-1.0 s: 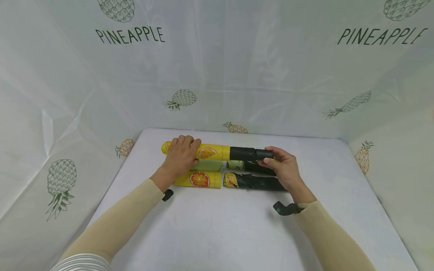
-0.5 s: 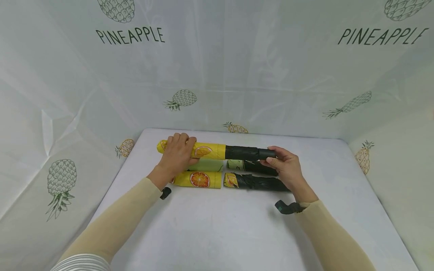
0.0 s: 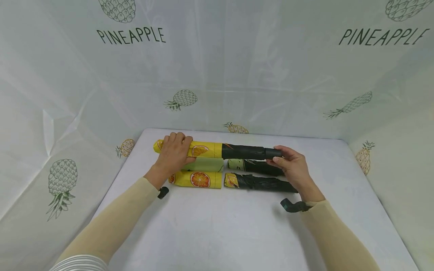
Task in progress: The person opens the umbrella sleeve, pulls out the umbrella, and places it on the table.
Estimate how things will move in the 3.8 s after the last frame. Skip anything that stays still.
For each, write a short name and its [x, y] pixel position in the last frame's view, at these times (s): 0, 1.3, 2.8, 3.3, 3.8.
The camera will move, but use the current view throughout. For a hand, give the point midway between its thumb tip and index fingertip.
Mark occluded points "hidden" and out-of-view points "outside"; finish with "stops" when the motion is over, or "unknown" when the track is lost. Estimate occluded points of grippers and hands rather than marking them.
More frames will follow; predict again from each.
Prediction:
yellow umbrella sleeve with orange wedge print: [189, 149] [179, 145] [193, 143] [195, 144] [199, 147]
black folded umbrella with yellow tip: [243, 152] [258, 148] [263, 153] stops
left hand: [192, 152] [183, 148] [196, 147] [198, 148] [202, 150]
right hand: [275, 154] [293, 151] [294, 154] [293, 155] [291, 159]

